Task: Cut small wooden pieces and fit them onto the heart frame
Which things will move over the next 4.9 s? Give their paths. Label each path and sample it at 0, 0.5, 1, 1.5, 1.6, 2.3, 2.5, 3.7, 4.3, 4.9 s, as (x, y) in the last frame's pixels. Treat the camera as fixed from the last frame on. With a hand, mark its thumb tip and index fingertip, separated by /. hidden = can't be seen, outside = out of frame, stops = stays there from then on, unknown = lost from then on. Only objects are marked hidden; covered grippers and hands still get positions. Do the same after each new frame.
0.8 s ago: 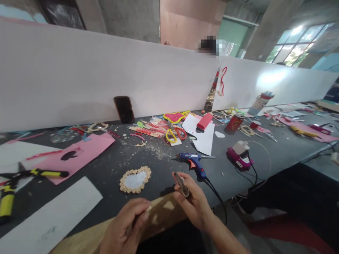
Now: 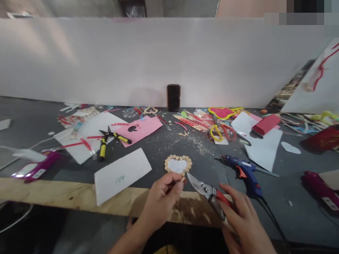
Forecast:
pruning shears with red and cream handles: (213, 195) (217, 196) (226, 191) (208, 194) (207, 195) (209, 196) (210, 196) (213, 193) (212, 194) (215, 192)
thin wooden stick: (183, 179) (189, 186) (193, 192) (183, 182) (183, 183) (189, 188) (190, 188) (191, 183) hidden hidden
left hand: (183, 181)/(185, 185) (191, 187)/(192, 192) (196, 193)/(195, 199) (186, 184)/(187, 191) (186, 184)/(186, 190) (190, 188)/(187, 201) (192, 188)/(190, 201) (196, 185)/(196, 195) (200, 187)/(195, 196) (200, 182)/(198, 193)
right hand: (227, 223)/(213, 202) (221, 215)/(211, 196) (227, 208)/(222, 198) (223, 222)/(210, 199) (223, 222)/(209, 201) (226, 223)/(211, 202) (228, 220)/(216, 198) (231, 213)/(220, 180) (228, 214)/(216, 182) (235, 214)/(220, 177)

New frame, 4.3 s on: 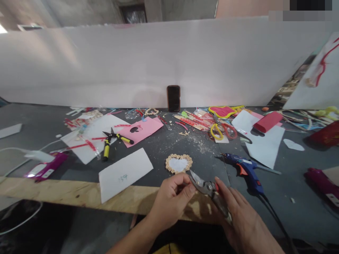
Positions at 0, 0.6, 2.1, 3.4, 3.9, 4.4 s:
pruning shears with red and cream handles: (212, 190) (214, 189) (217, 188) (215, 199) stops
blue hot glue gun: (246, 168) (246, 168) (246, 168) (246, 166) (269, 168) (270, 168)
left hand: (199, 183)/(195, 192) (199, 178)/(197, 189) (202, 182)/(201, 186) (196, 189)/(196, 195) (195, 191)/(194, 199) (195, 191)/(193, 203)
right hand: (228, 211)/(215, 179) (236, 210)/(219, 174) (235, 208)/(218, 178) (249, 175)/(254, 164) (264, 178)/(272, 163) (227, 216)/(212, 199)

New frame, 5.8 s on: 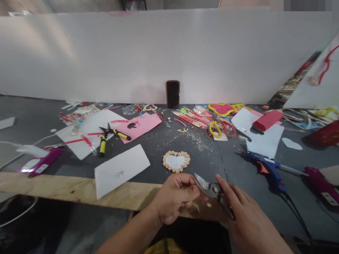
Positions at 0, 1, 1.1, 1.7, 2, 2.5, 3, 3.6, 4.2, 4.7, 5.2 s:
pruning shears with red and cream handles: (217, 192) (216, 184) (217, 187) (217, 184) (220, 183) (222, 184) (227, 169) (221, 169) (221, 169) (221, 168) (259, 164)
thin wooden stick: hidden hidden hidden hidden hidden hidden (193, 182) (189, 194) (191, 196) (190, 190) (193, 176)
left hand: (204, 185)/(200, 192) (203, 177)/(204, 184) (204, 180)/(202, 188) (201, 175)/(202, 182) (203, 173)/(204, 179) (204, 167)/(203, 175) (194, 179)/(195, 185) (190, 193)/(191, 200) (192, 196)/(193, 203) (190, 190)/(192, 196) (194, 176)/(196, 180)
right hand: (236, 212)/(218, 176) (236, 208)/(216, 170) (236, 208)/(216, 170) (234, 205)/(215, 174) (232, 202)/(215, 174) (223, 191)/(212, 174) (224, 177)/(225, 161) (221, 141)/(224, 136) (201, 165)/(201, 167) (231, 180)/(233, 173) (245, 182)/(244, 184)

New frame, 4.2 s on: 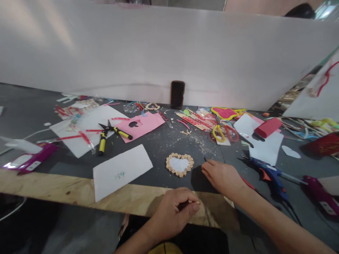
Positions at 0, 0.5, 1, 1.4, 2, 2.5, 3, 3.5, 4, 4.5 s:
pruning shears with red and cream handles: (241, 181) (232, 177) (281, 177) (249, 197) (230, 195) (234, 200) (232, 198) (233, 202) (229, 198) (228, 200)
thin wooden stick: (197, 202) (195, 196) (199, 182) (199, 176) (197, 180) hidden hidden hidden hidden hidden
left hand: (199, 203)/(199, 210) (197, 196)/(198, 202) (202, 182)/(202, 186) (202, 177)/(202, 182) (203, 183)/(200, 189) (203, 187)/(204, 194) (200, 185)/(200, 190) (208, 189)/(201, 197) (205, 184)/(202, 191) (210, 188)/(203, 194)
right hand: (205, 170)/(205, 172) (234, 186)/(236, 179) (252, 190)/(249, 191) (245, 208)/(228, 188) (241, 211)/(219, 191) (226, 206)/(224, 180) (237, 211)/(222, 180) (240, 216)/(222, 181) (240, 213)/(221, 181) (242, 215)/(219, 184)

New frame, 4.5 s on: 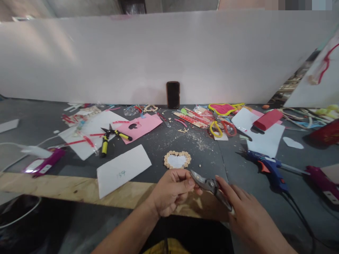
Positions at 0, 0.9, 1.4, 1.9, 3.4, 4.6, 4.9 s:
pruning shears with red and cream handles: (213, 188) (214, 186) (214, 185) (216, 183) (217, 179) (228, 175) (228, 165)
left hand: (200, 179)/(197, 186) (200, 179)/(195, 186) (198, 174)/(199, 185) (202, 174)/(198, 181) (202, 168)/(199, 177) (201, 170)/(199, 179) (181, 171)/(184, 177)
right hand: (239, 207)/(216, 178) (239, 205)/(216, 176) (237, 205)/(214, 178) (240, 204)/(219, 174) (235, 196)/(218, 173) (234, 182)/(227, 164) (230, 173)/(233, 159)

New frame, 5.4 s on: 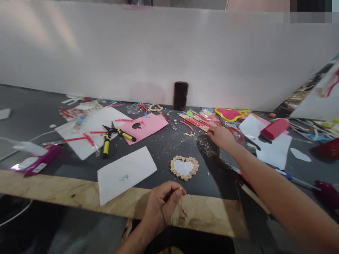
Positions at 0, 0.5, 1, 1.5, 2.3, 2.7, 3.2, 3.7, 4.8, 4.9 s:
pruning shears with red and cream handles: (240, 178) (240, 178) (240, 178) (241, 178) (258, 190) (230, 195) (230, 196) (232, 202) stops
thin wooden stick: (183, 190) (182, 188) (185, 191) (184, 191) (206, 188) (203, 183) (204, 186) hidden hidden hidden
left hand: (181, 187)/(184, 195) (181, 188)/(184, 196) (184, 191)/(187, 197) (185, 191)/(188, 195) (211, 189)/(210, 191) (207, 184)/(206, 191) (209, 187)/(209, 194) (212, 194)/(215, 205) (218, 195)/(212, 202) (215, 191)/(211, 199)
right hand: (207, 135)/(209, 132) (204, 140)/(206, 139) (214, 173)/(214, 176) (244, 190)/(242, 184) (254, 206)/(243, 193) (251, 217)/(228, 196) (251, 217)/(230, 197) (244, 217)/(230, 188) (250, 221)/(228, 188) (250, 219)/(228, 189)

